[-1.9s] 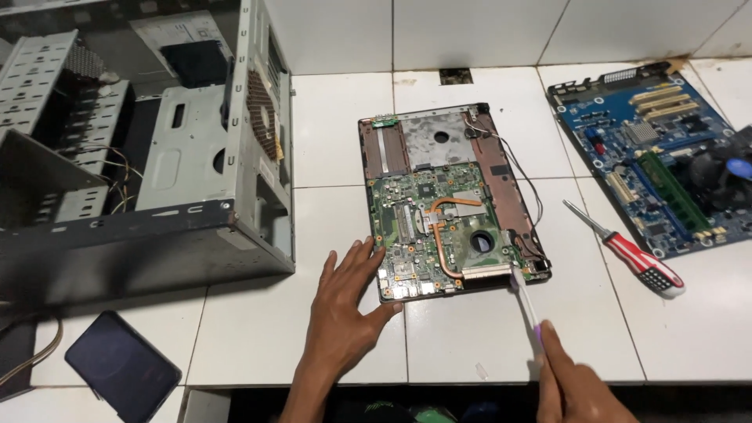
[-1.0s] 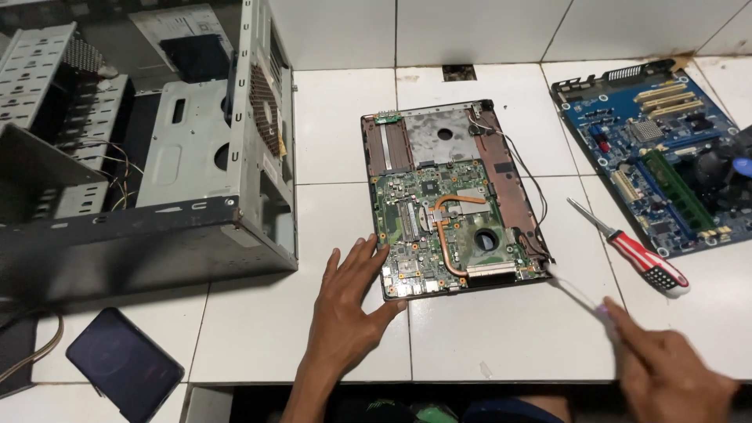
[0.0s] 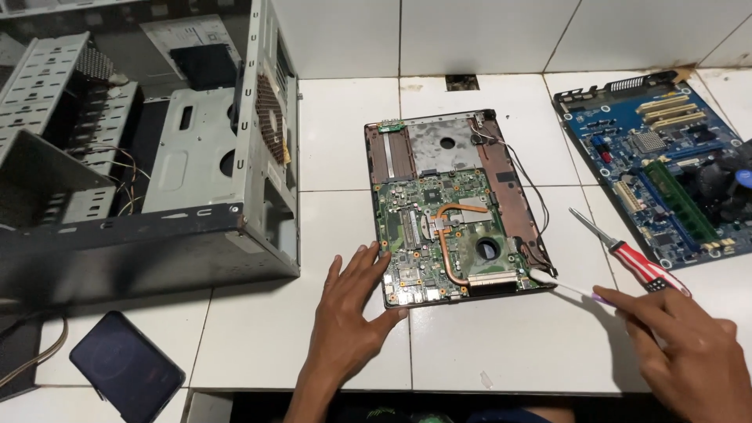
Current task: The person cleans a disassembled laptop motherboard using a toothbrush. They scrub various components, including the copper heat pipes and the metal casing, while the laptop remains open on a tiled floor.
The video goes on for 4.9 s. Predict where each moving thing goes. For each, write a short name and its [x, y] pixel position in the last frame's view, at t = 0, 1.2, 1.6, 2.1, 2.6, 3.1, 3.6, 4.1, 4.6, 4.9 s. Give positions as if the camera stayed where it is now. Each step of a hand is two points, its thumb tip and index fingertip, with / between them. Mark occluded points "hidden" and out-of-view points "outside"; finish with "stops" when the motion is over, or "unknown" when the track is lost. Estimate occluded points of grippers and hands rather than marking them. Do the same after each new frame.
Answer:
white and purple toothbrush: [584, 294] [589, 300] [581, 297] [549, 316] [545, 312] [535, 316] [526, 289] [535, 298] [484, 314] [481, 317]
right hand: [632, 322]/[602, 286] [643, 325]/[609, 291] [623, 332]/[599, 290] [562, 359]/[566, 312] [548, 365]/[555, 309] [534, 361]/[548, 312] [528, 342]/[535, 295] [553, 348]/[546, 299] [517, 371]/[495, 310] [514, 362]/[490, 320]

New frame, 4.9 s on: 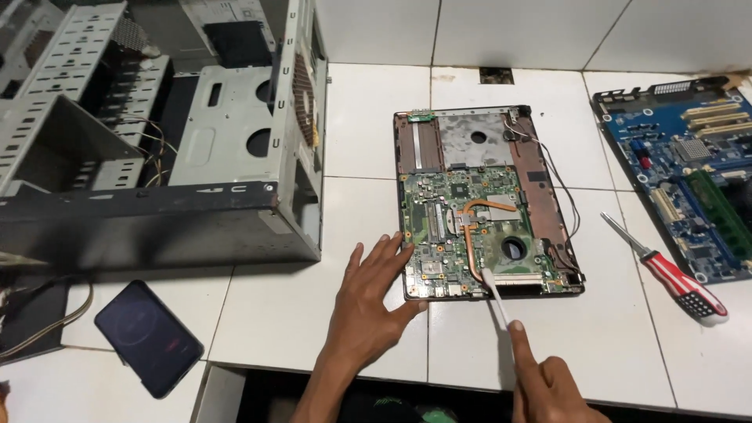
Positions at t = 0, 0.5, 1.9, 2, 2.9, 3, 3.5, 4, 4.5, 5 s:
white and purple toothbrush: [505, 317] [486, 277] [491, 286] [496, 304] [470, 303] [470, 317] [462, 311] [460, 308] [457, 316] [456, 304]
right hand: [536, 366]/[516, 321] [494, 352]/[491, 284] [507, 354]/[501, 290] [502, 382]/[508, 304] [465, 394]/[475, 307] [469, 371]/[483, 320] [458, 369]/[470, 308] [456, 363]/[468, 305] [458, 376]/[465, 312] [453, 364]/[461, 304]

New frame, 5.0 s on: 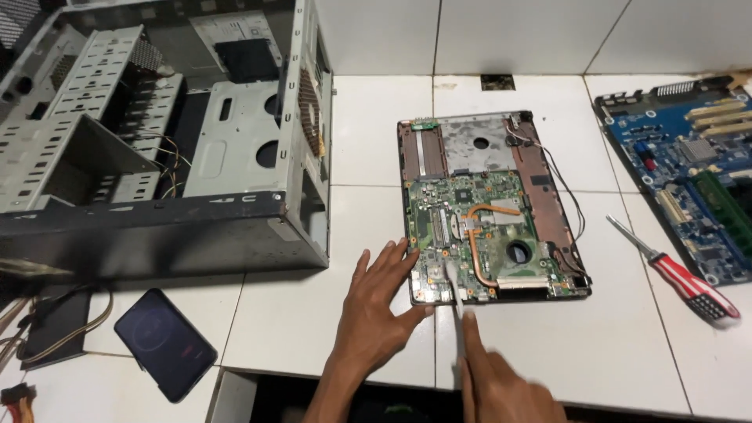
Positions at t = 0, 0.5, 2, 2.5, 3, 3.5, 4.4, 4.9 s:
white and purple toothbrush: [461, 309] [443, 301] [432, 322] [429, 320] [425, 319] [535, 316] [462, 313] [478, 312]
left hand: [433, 305]/[416, 250] [433, 305]/[417, 250] [420, 306]/[416, 249] [419, 305]/[417, 250] [417, 306]/[417, 248] [430, 306]/[416, 249] stops
right hand: [458, 369]/[466, 308] [437, 358]/[450, 303] [430, 372]/[441, 318] [436, 377]/[440, 320] [438, 360]/[436, 317] [579, 355]/[554, 313] [486, 323]/[481, 307] [502, 319]/[503, 305]

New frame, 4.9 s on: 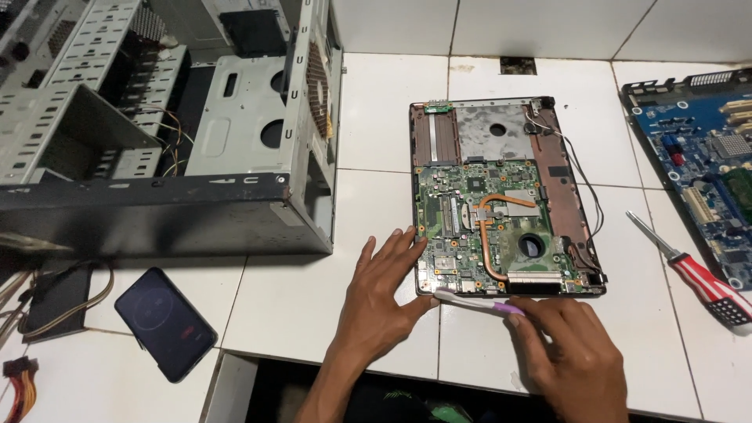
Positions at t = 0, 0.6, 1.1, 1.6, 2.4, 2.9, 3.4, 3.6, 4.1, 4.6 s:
white and purple toothbrush: [488, 304] [495, 308] [530, 310] [537, 311] [530, 306] [602, 289] [558, 304] [574, 304] [552, 304] [553, 299]
left hand: [437, 297]/[425, 239] [441, 299]/[425, 239] [438, 297]/[425, 238] [440, 297]/[424, 238] [440, 297]/[427, 238] [422, 279]/[420, 232] stops
right hand: [513, 313]/[514, 299] [516, 325]/[523, 305] [554, 326]/[557, 308] [562, 324]/[566, 311] [551, 316]/[555, 301] [628, 314]/[641, 298] [587, 327]/[583, 308] [602, 322]/[601, 308] [581, 324]/[580, 307] [586, 318]/[581, 306]

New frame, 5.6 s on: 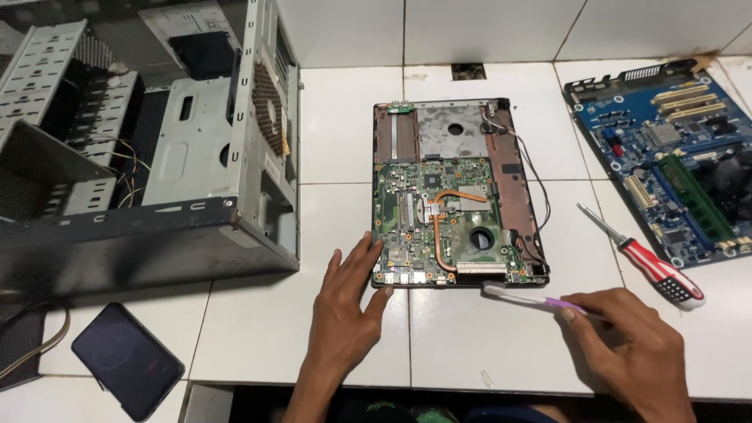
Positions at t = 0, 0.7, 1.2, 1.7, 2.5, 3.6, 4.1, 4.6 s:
white and purple toothbrush: [537, 301] [523, 294] [512, 288] [523, 303] [554, 302] [577, 270] [515, 334] hidden
open laptop base with green motherboard: [457, 193] [457, 193] [457, 193] [457, 193] [459, 195] [443, 235] [448, 229] [450, 223]
left hand: [387, 289]/[380, 242] [387, 286]/[381, 240] [387, 286]/[380, 241] [389, 287]/[382, 241] [392, 292]/[387, 256] [440, 316]/[443, 290] [430, 310]/[412, 263] [419, 303]/[418, 256]
right hand: [565, 313]/[563, 304] [562, 321]/[543, 295] [555, 325]/[531, 288] [564, 338]/[538, 302] [562, 331]/[566, 305] [570, 305]/[588, 270] [533, 372]/[529, 325] unknown

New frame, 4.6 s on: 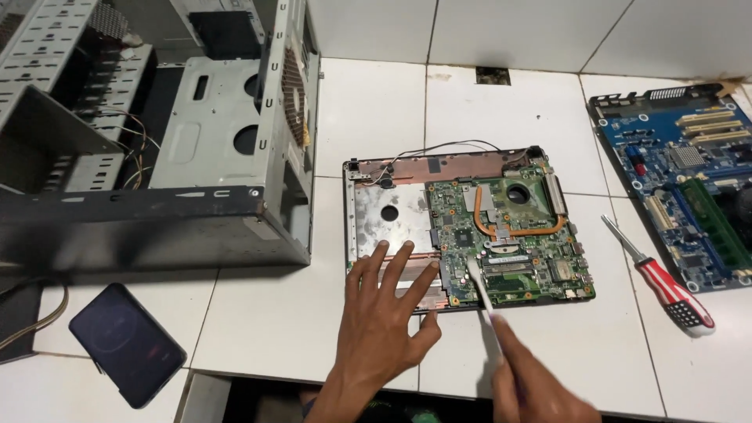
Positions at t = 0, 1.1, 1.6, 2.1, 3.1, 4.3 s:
white and purple toothbrush: hidden [467, 319] [462, 308] [464, 322] [465, 273] [472, 227]
left hand: [432, 311]/[436, 264] [433, 311]/[437, 267] [433, 311]/[438, 268] [433, 312]/[439, 269] [431, 314]/[445, 271] [447, 316]/[439, 270]

